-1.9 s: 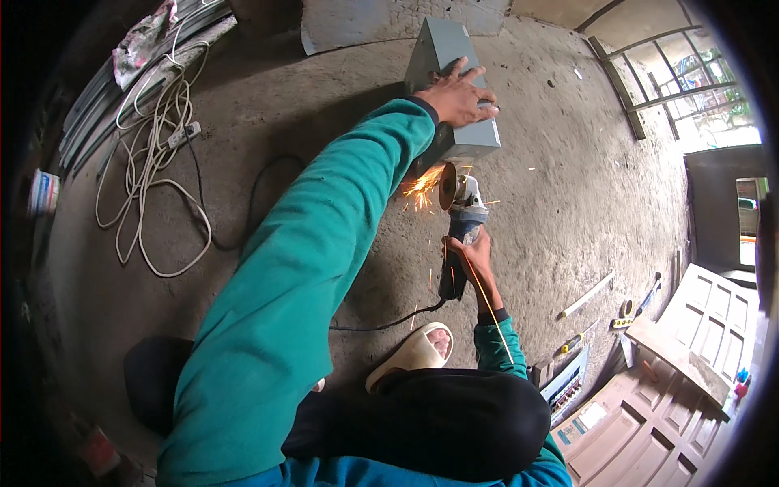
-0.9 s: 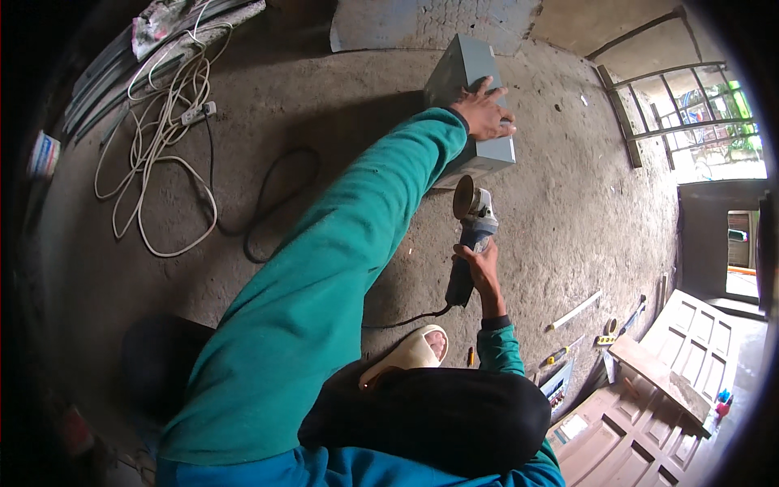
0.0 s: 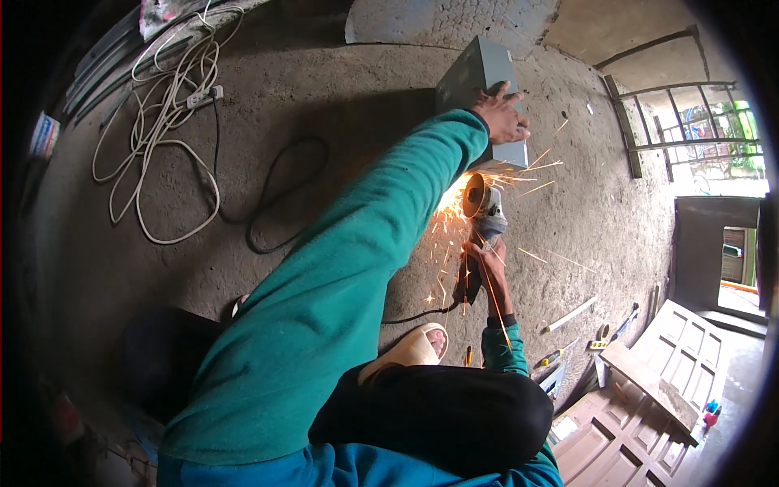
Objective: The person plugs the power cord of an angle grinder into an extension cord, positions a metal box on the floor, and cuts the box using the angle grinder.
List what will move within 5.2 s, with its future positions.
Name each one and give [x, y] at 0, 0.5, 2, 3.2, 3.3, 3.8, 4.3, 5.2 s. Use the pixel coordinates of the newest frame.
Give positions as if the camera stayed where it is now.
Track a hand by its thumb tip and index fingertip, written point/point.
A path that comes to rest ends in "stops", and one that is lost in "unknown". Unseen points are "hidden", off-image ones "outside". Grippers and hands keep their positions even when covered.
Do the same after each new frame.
angle grinder: [483, 233] [486, 230] [486, 233] [485, 234] [483, 234] [483, 234] [478, 248] [493, 278]
gray metal box: hidden hidden [488, 102] [489, 104] [487, 105] [484, 112] [481, 119] [466, 125]
right hand: [467, 247]/[472, 238] [469, 243]/[476, 232] [470, 245]/[477, 233] [470, 245]/[480, 235] [469, 244]/[479, 235] [467, 244]/[476, 235] [462, 258]/[467, 252] [488, 286]/[479, 276]

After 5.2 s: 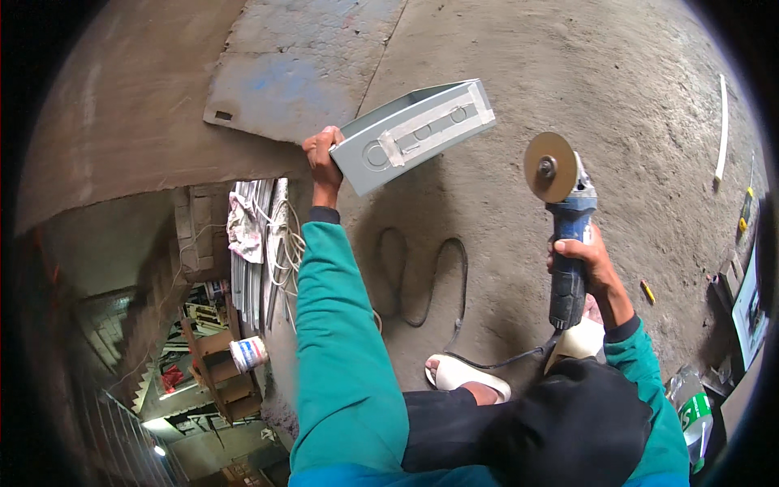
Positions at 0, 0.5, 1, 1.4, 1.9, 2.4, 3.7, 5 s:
angle grinder: [570, 222] [570, 216] [578, 219] [572, 208] [540, 184] [516, 189] [436, 149] [359, 122]
gray metal box: [414, 136] [408, 136] [425, 134] [419, 114] [402, 126] [417, 127] [377, 133] [377, 117]
left hand: [335, 130]/[337, 145] [327, 161]/[339, 175] [371, 184]/[392, 185] [382, 167]/[411, 164] [372, 189]/[403, 172] [401, 191]/[399, 191] [361, 141]/[359, 165] [352, 114]/[381, 129]
right hand: [559, 243]/[561, 228] [560, 239]/[561, 230] [570, 238]/[571, 217] [564, 229]/[568, 214] [533, 205]/[541, 195] [501, 222]/[518, 222] [408, 196]/[452, 172] [346, 153]/[370, 138]

